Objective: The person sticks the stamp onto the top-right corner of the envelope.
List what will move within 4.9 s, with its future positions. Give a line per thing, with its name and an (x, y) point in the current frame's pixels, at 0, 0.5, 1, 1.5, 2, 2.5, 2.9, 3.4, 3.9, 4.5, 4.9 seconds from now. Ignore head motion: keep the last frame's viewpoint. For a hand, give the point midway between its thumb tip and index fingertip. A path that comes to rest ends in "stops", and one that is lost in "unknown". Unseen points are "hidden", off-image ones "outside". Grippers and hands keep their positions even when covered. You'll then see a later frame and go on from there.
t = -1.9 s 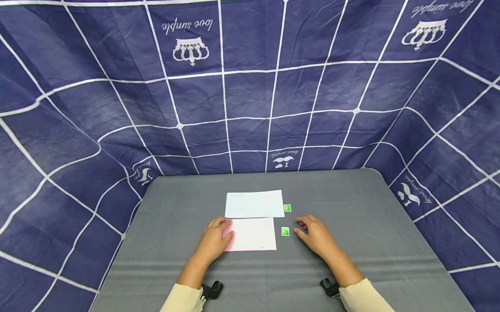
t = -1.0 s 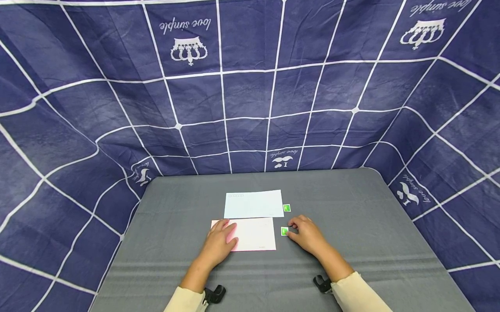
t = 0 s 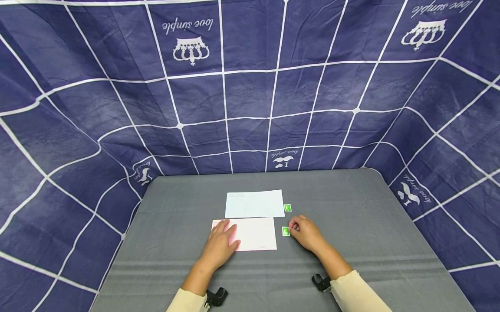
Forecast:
green postage stamp: (286, 231) (284, 229) (278, 225) (273, 223) (267, 222) (264, 222) stops
right hand: (290, 233) (288, 231) (282, 227) (275, 225) (270, 224) (267, 224) (265, 224) stops

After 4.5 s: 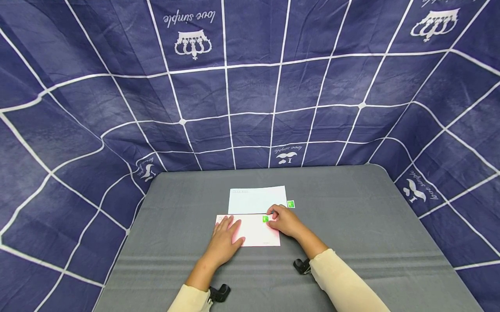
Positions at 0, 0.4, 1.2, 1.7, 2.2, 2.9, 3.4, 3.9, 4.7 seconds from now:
left hand: (238, 233) (238, 233) (237, 233) (236, 225) (237, 218) (243, 210) stops
right hand: (265, 222) (266, 222) (267, 219) (275, 214) (281, 212) (292, 206) stops

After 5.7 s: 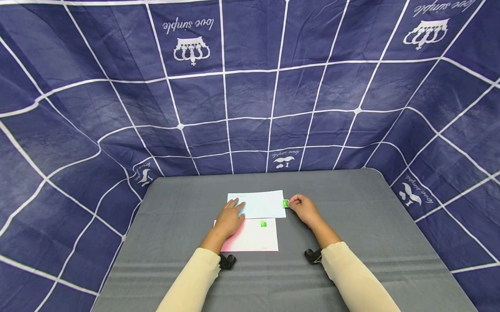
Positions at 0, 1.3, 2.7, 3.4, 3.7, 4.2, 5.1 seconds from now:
green postage stamp: (286, 204) (279, 196) (274, 196) stops
right hand: (288, 205) (280, 198) (276, 197) (274, 197) (273, 197) (273, 196) (279, 194)

